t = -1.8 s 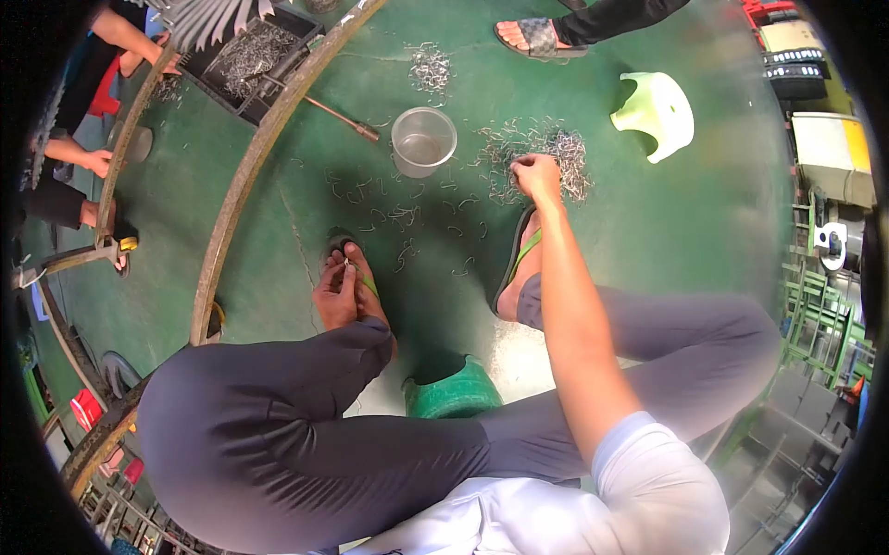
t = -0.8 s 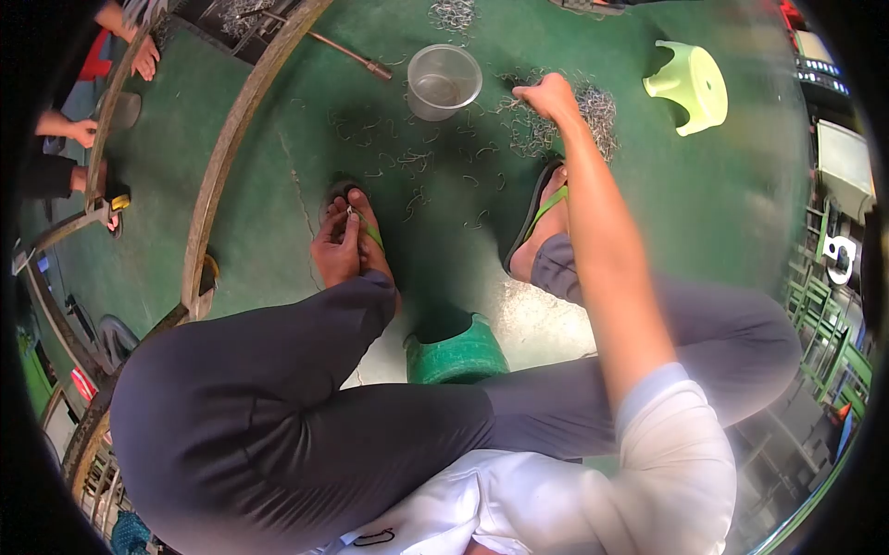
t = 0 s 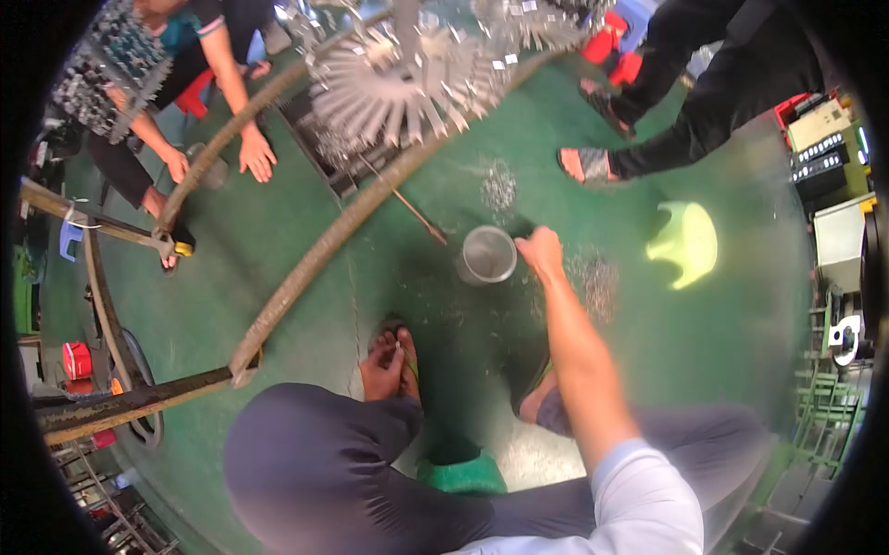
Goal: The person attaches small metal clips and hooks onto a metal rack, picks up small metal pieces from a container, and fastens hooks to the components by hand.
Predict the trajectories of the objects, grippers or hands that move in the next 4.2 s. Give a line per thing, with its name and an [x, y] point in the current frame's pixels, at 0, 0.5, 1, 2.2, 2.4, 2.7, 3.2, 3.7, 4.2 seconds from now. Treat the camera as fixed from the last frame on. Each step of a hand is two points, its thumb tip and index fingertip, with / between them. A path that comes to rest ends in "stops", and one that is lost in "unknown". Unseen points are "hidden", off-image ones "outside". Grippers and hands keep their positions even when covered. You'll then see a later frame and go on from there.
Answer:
small metal clip: [397, 344] [366, 304] [254, 125] [359, 75] [349, 80] [335, 80] [342, 92] [344, 130] [360, 150]
thin wire hook: [517, 239] [478, 169] [340, 76] [362, 55] [362, 54] [351, 63] [372, 72] [354, 132] [365, 153]
left hand: [399, 349]/[394, 342] [381, 321]/[387, 316] [234, 152]/[265, 128] [349, 93]/[369, 83] [338, 99]/[360, 88] [328, 104]/[350, 86] [330, 112]/[353, 92] [339, 151]/[343, 127] [347, 172]/[351, 147]
right hand: [523, 242]/[534, 242] [485, 192]/[495, 167] [352, 103]/[364, 79] [390, 91]/[397, 74] [388, 95]/[393, 75] [371, 96]/[382, 77] [383, 110]/[393, 86] [362, 132]/[372, 125] [365, 142]/[373, 134]

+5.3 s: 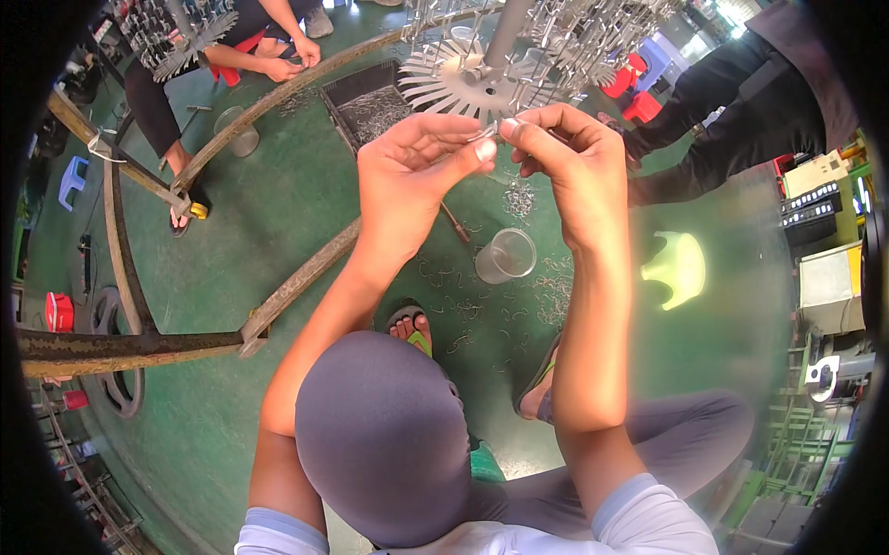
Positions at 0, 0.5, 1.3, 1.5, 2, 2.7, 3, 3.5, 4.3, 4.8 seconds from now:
clear plastic cup: [506, 257] [506, 257] [506, 257] [506, 257] [506, 257] [506, 257] [506, 257] [506, 257] [520, 213] [510, 211]
small metal clip: [489, 132] [496, 137] [470, 96] [468, 95] [483, 106] hidden hidden hidden [409, 76] [382, 77]
left hand: [480, 148]/[476, 129] [483, 155]/[481, 140] [465, 105]/[456, 100] [466, 101]/[454, 95] [469, 111]/[466, 102] [477, 100]/[472, 87] [504, 101]/[489, 83] [490, 100]/[474, 85] [400, 79]/[396, 66] [375, 83]/[366, 66]
right hand: [515, 127]/[512, 128] [520, 128]/[513, 129] [514, 126]/[529, 112] [511, 106]/[530, 89] [498, 109]/[504, 111] [501, 131]/[508, 140] [507, 318]/[517, 311] [504, 277]/[512, 289] [518, 222]/[517, 230] [580, 277]/[582, 274]

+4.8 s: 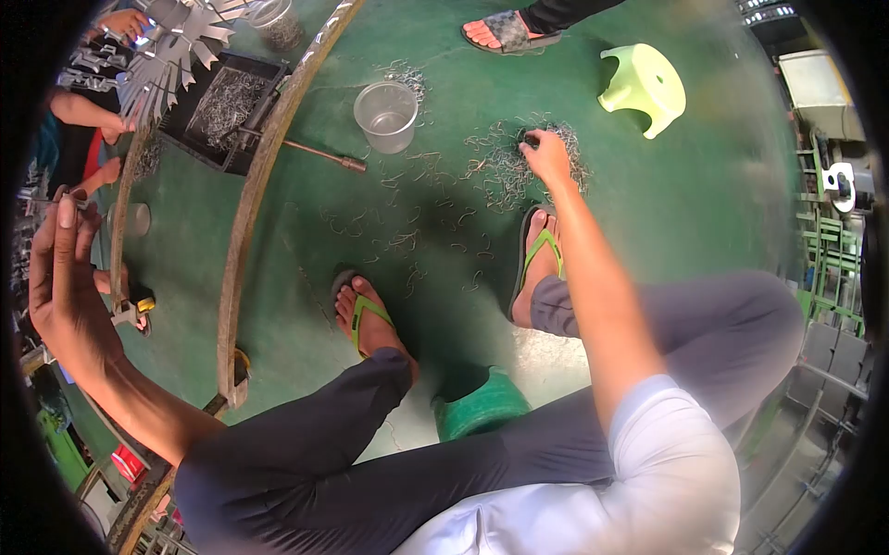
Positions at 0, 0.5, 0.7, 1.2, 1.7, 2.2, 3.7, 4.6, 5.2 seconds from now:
small metal clip: [75, 196] [79, 183] [77, 193] [70, 198] [78, 154] hidden [98, 134] [101, 144] [101, 149]
thin wire hook: hidden hidden hidden hidden hidden hidden [389, 100] [119, 150] [132, 121]
left hand: [65, 223]/[65, 199] [67, 212]/[69, 191] [66, 216]/[70, 202] [67, 218]/[67, 203] [78, 171]/[81, 158] [93, 145]/[96, 126] [90, 156]/[93, 138] [89, 154]/[94, 133] [146, 181]/[144, 167]
right hand: [520, 142]/[522, 136] [494, 151]/[493, 146] [488, 140]/[488, 135] [398, 165]/[415, 153] [294, 228]/[298, 211] [481, 171]/[492, 165] [392, 117]/[403, 113] [129, 157]/[123, 131] [138, 130]/[145, 109]

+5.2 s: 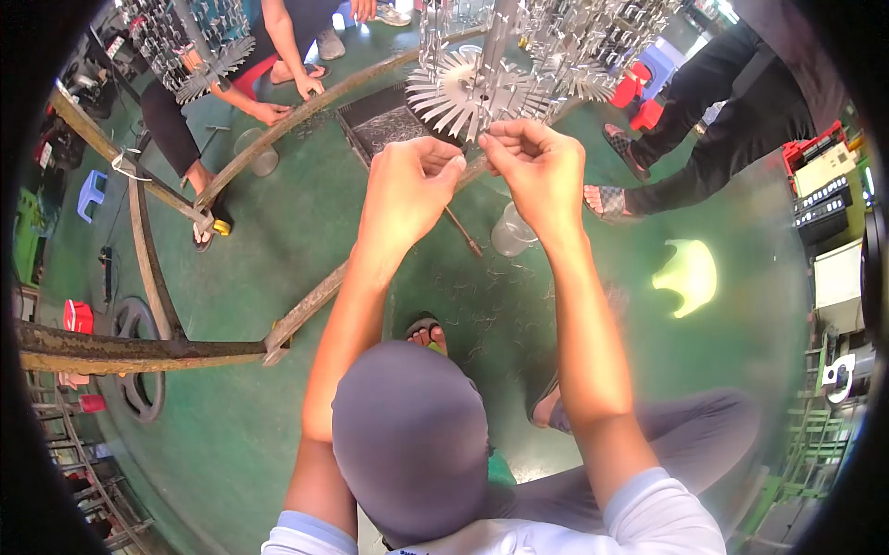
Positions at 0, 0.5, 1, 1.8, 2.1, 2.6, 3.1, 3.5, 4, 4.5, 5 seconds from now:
T-handle socket wrench: [460, 226] [460, 226] [460, 226] [406, 217] [404, 218] [472, 220] [483, 217] [484, 209] [506, 253] stops
black bin of metal hooks: [386, 128] [386, 128] [386, 128] [386, 128] [386, 128] [386, 128] [386, 128] [386, 128] [391, 127] [384, 204] [389, 262]
small metal clip: [494, 133] [505, 140] [450, 126] [424, 129] [427, 128] [427, 127] [409, 126] [414, 126] [454, 127] [425, 126] hidden
thin wire hook: [482, 129] [506, 131] [448, 113] [413, 115] [415, 116] [415, 112] [403, 113] [411, 106] [453, 111] hidden hidden
left hand: [465, 166]/[454, 154] [497, 148]/[496, 127] [441, 139]/[437, 118] [416, 134]/[408, 120] [417, 133]/[409, 120] [415, 136]/[407, 121] [402, 138]/[393, 121] [411, 139]/[401, 117] [449, 138]/[442, 116] [420, 142]/[413, 121] [496, 155]/[493, 162]
right hand: [487, 140]/[492, 132] [506, 165]/[510, 158] [566, 206]/[576, 203] [414, 227]/[415, 226] [414, 231]/[411, 223] [469, 210]/[472, 201] [474, 212]/[480, 207] [480, 211]/[482, 211] [361, 199]/[370, 200] [380, 257]/[377, 246] [431, 314]/[416, 294]

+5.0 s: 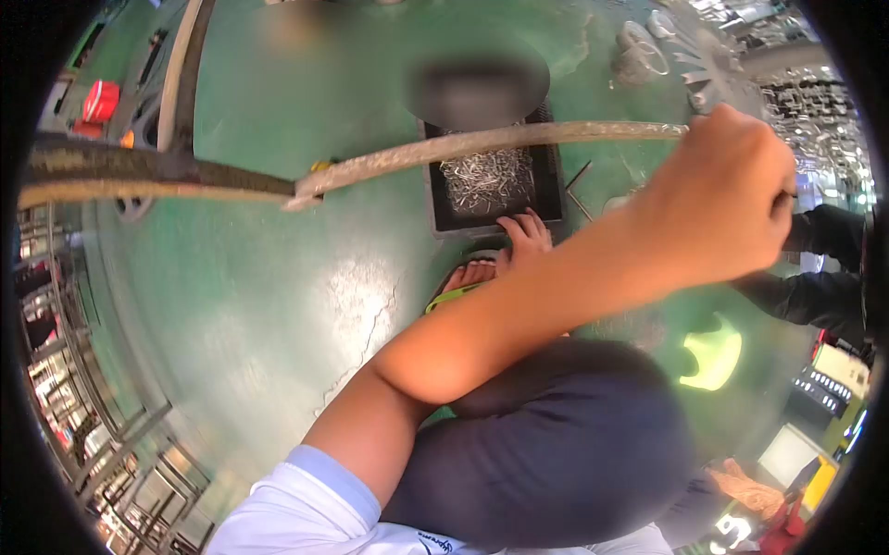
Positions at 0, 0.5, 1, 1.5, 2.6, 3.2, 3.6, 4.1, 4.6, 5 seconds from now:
black bin of metal hooks: [490, 164] [501, 143] stops
small metal clip: hidden hidden hidden hidden [765, 253] [752, 228] [743, 194] hidden hidden hidden
thin wire hook: hidden hidden hidden hidden [746, 263] [755, 229] [754, 191] [763, 124] [753, 121] hidden
left hand: [777, 200]/[767, 199] [772, 286]/[768, 275] [768, 279]/[771, 258] [783, 249]/[777, 239] [774, 251]/[769, 224] [756, 241]/[754, 200] [735, 201]/[729, 182] [726, 151]/[724, 139] [727, 142]/[718, 132] [712, 109]/[704, 115]
right hand: [509, 249]/[507, 218] [502, 214]/[508, 215] [497, 225]/[494, 219] [492, 234]/[491, 224] [740, 285]/[744, 260] [749, 253]/[752, 235] [757, 209]/[756, 192] [770, 138]/[764, 144] [763, 127]/[758, 134] [769, 145]/[762, 150]

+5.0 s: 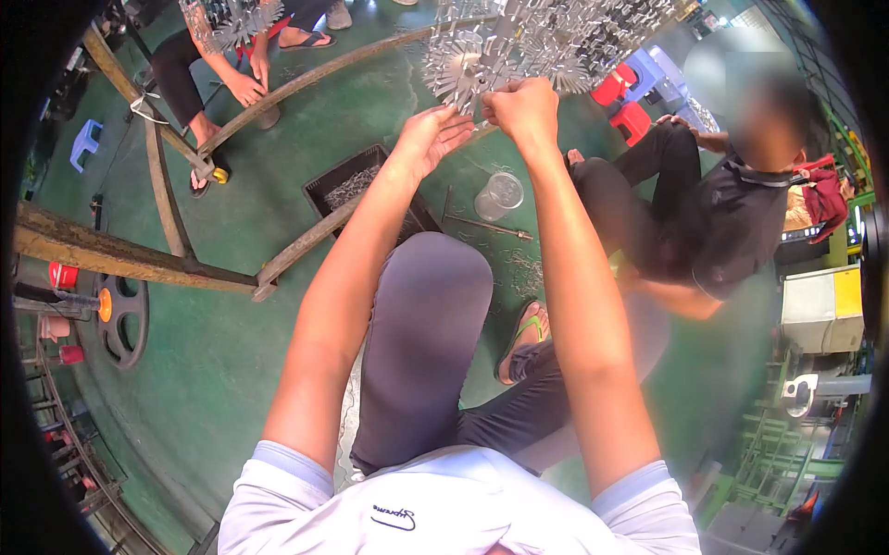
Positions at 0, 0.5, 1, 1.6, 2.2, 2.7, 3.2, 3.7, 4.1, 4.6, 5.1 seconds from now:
left hand: [453, 105]/[457, 110] [486, 116]/[486, 121] [496, 126]/[495, 130] [491, 125]/[492, 128] [490, 125]/[492, 129] [477, 120]/[482, 123] [477, 119]/[488, 126] [475, 119]/[488, 127] [461, 135]/[481, 138] [508, 153]/[504, 140] [494, 144]/[494, 130]
right hand: [489, 98]/[492, 102] [513, 118]/[519, 123] [524, 131]/[530, 135] [518, 128]/[524, 134] [514, 128]/[522, 133] [525, 130]/[528, 131] [517, 129]/[521, 130] [521, 132]/[522, 138] [523, 143]/[526, 148] [504, 163]/[501, 160] [507, 220]/[500, 213]

